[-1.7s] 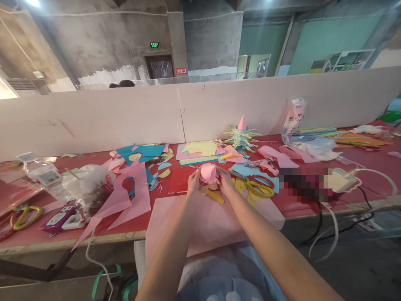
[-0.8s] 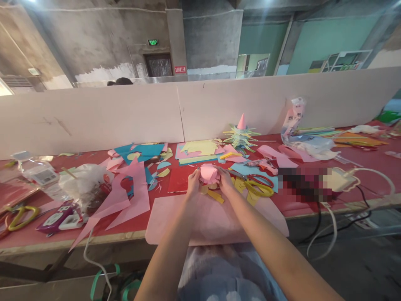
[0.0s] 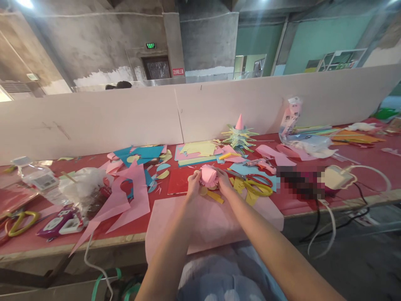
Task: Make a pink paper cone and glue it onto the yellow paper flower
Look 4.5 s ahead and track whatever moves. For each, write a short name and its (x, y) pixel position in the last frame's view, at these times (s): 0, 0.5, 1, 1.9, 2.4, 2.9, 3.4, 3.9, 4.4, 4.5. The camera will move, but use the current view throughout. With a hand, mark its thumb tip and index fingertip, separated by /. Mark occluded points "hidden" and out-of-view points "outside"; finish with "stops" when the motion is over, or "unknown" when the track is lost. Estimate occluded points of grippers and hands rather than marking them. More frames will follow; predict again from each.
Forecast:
pink paper cone: (209, 176) (210, 174) (210, 171) (213, 169) (218, 167) (216, 168) (203, 171) (199, 173) (183, 173) (181, 173)
yellow paper flower: (204, 191) (204, 191) (204, 191) (204, 191) (204, 191) (204, 191) (204, 191) (204, 191) (204, 178) (204, 178)
right hand: (213, 169)/(215, 174) (214, 169)/(214, 174) (214, 169)/(217, 174) (215, 170)/(215, 171) (215, 170)/(216, 172) (214, 170)/(213, 171) (211, 170)/(212, 175) (209, 172)/(207, 172) (196, 194)/(192, 183) (198, 193)/(192, 183)

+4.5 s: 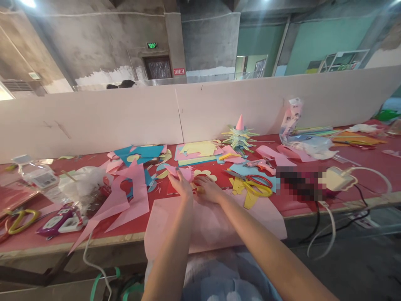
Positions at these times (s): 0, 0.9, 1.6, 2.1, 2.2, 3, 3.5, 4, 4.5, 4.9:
pink paper cone: (181, 173) (182, 173) (201, 177) (195, 177) (196, 173) (199, 175) stops
yellow paper flower: (204, 178) (210, 177) (226, 165) (220, 160) (220, 161) (200, 175) (201, 184) stops
left hand: (176, 169)/(176, 169) (176, 169)/(176, 169) (195, 170)/(192, 163) (207, 164)/(212, 168) (208, 163)/(215, 168) (190, 164)/(190, 165) (188, 177)/(188, 170) (198, 175)/(192, 163) (205, 185)/(197, 172) (205, 185)/(198, 174)
right hand: (197, 193)/(192, 183) (207, 182)/(200, 175) (228, 152)/(231, 142) (229, 142)/(227, 127) (228, 143)/(224, 127) (209, 164)/(209, 155) (213, 175)/(211, 171) (212, 176)/(210, 174) (209, 178)/(206, 177) (209, 179)/(205, 178)

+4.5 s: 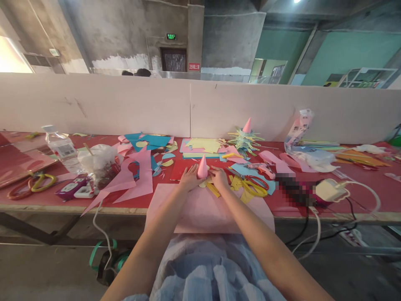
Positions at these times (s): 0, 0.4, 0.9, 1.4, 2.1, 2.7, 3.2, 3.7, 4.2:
pink paper cone: (202, 169) (202, 169) (202, 169) (203, 167) (204, 164) (205, 161) (204, 162) (204, 164) (205, 167)
scissors with yellow and red handles: (249, 183) (249, 183) (249, 183) (249, 183) (245, 177) (246, 172) (217, 147) (211, 142) (211, 142)
left hand: (206, 178)/(200, 165) (206, 178)/(200, 167) (205, 176)/(198, 162) (204, 165)/(201, 154) (206, 157)/(209, 152) (206, 160)/(205, 151) (199, 161)/(198, 155) (200, 163)/(199, 157) (204, 171)/(205, 159)
right hand: (210, 173)/(207, 171) (210, 174)/(206, 172) (214, 172)/(211, 168) (216, 172)/(212, 169) (253, 185)/(248, 178) (255, 185)/(249, 175) (224, 152)/(219, 146) (220, 144)/(219, 146) (219, 158)/(219, 165)

